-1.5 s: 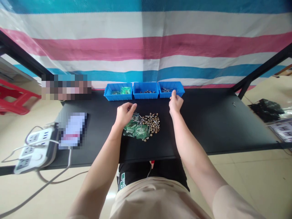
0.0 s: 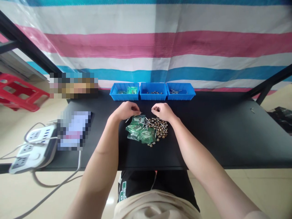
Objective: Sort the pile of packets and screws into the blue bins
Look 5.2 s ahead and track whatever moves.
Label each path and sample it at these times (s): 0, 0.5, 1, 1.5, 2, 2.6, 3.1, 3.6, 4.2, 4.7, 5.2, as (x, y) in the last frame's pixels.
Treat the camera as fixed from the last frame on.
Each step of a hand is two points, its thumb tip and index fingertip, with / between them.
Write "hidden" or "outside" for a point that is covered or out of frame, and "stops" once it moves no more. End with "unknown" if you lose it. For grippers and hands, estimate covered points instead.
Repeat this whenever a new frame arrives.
long silver screw: (140, 113) (137, 101) (146, 104) (146, 104) (157, 93) (173, 90) hidden hidden hidden hidden hidden
left hand: (140, 113)/(139, 114) (135, 98)/(134, 100) (145, 102)/(143, 104) (147, 101)/(144, 104) (144, 99)/(142, 101) (143, 101)/(143, 103) (143, 103)/(142, 104) (144, 111)/(141, 111) (142, 112)/(145, 113) (139, 110)/(143, 110) (140, 110)/(143, 110)
right hand: (153, 111)/(152, 112) (153, 111)/(152, 112) (149, 108)/(147, 105) (148, 110)/(146, 109) (157, 102)/(155, 98) (169, 98)/(174, 85) (164, 100)/(165, 92) (149, 111)/(148, 109) (146, 114)/(144, 110) (146, 112)/(145, 113) (143, 127)/(142, 118)

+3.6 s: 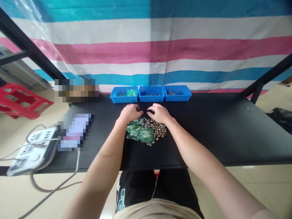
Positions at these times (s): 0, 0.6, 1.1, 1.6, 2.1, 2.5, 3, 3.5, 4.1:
right hand: (148, 112)/(147, 110) (145, 115)/(143, 111) (145, 113)/(144, 114) (142, 128)/(141, 118) (144, 123)/(143, 121) (138, 126)/(140, 119) (139, 123)/(139, 122) (141, 126)/(140, 122) (142, 125)/(142, 126)

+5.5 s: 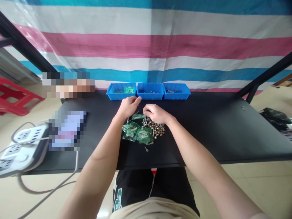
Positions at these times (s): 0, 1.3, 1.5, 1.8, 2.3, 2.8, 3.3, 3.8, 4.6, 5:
green plastic packet: (137, 117) (119, 86) (125, 85) (125, 87) (129, 89) stops
left hand: (141, 97)/(138, 106) (122, 83)/(119, 81) (126, 81)/(123, 82) (127, 82)/(127, 81) (134, 86)/(131, 85) (127, 87)/(126, 91) (135, 99)/(135, 102) (139, 106)/(136, 110) (139, 114)/(136, 113) (134, 114)/(136, 112)
right hand: (144, 113)/(146, 116) (151, 103)/(151, 103) (151, 104)/(150, 104) (150, 104)/(150, 105) (149, 106)/(149, 106) (148, 106)/(149, 107) (149, 107)/(149, 108) (146, 111)/(147, 110) (143, 119)/(142, 115) (144, 118)/(144, 117)

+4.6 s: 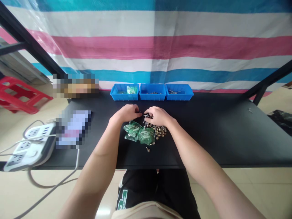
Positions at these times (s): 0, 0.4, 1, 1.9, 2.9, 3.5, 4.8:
long silver screw: hidden hidden (143, 112) (150, 105) (146, 100) (177, 90) hidden
left hand: (141, 115)/(138, 113) (136, 115)/(138, 113) (142, 112)/(142, 112) (149, 106)/(149, 107) (149, 103)/(147, 97) (150, 106)/(149, 105) (137, 120)/(135, 120)
right hand: (145, 119)/(144, 115) (146, 118)/(146, 117) (145, 117)/(145, 116) (149, 104)/(153, 104) (148, 105)/(149, 110) (174, 94)/(172, 98) (148, 112)/(148, 115)

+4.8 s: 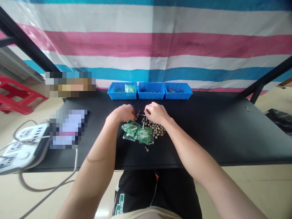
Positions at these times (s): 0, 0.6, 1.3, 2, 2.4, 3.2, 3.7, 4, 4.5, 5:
long silver screw: hidden (141, 110) (146, 105) (176, 89) (172, 89) hidden hidden hidden hidden hidden
long silver screw: (138, 114) (138, 114) (138, 114) hidden hidden hidden (144, 104) (146, 103) (143, 101) (146, 101)
left hand: (136, 119)/(133, 119) (140, 109)/(140, 112) (145, 100)/(138, 109) (141, 100)/(142, 99) (144, 101)/(140, 106) (140, 111)/(138, 113) (144, 104)/(143, 107) (145, 102)/(143, 105) (146, 101)/(143, 100) (142, 93)/(142, 94)
right hand: (146, 111)/(146, 114) (141, 111)/(141, 114) (146, 106)/(144, 109) (174, 91)/(170, 97) (174, 90)/(171, 98) (145, 110)/(148, 114) (147, 108)/(144, 103) (146, 106)/(143, 104) (146, 105)/(144, 106) (146, 106)/(146, 110)

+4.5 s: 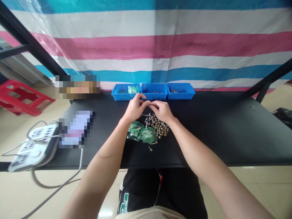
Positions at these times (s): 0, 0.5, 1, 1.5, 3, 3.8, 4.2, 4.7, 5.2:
long silver screw: (146, 101) (149, 102) (171, 89) (174, 90) hidden hidden hidden hidden hidden
long silver screw: hidden hidden hidden hidden hidden (150, 105) (149, 105) (148, 104) (163, 92)
left hand: (149, 102)/(146, 100) (145, 94)/(145, 95) (146, 96)/(146, 95) (146, 102)/(146, 95) (134, 115)/(132, 114) (148, 105)/(150, 106) (148, 102)/(147, 106) (146, 98)/(142, 107) (147, 100)/(145, 102)
right hand: (149, 105)/(147, 106) (149, 106)/(149, 110) (171, 91)/(167, 96) (176, 88)/(171, 94) (150, 111)/(150, 112) (150, 107)/(149, 109) (150, 106)/(150, 108) (150, 106)/(149, 108) (164, 96)/(161, 101)

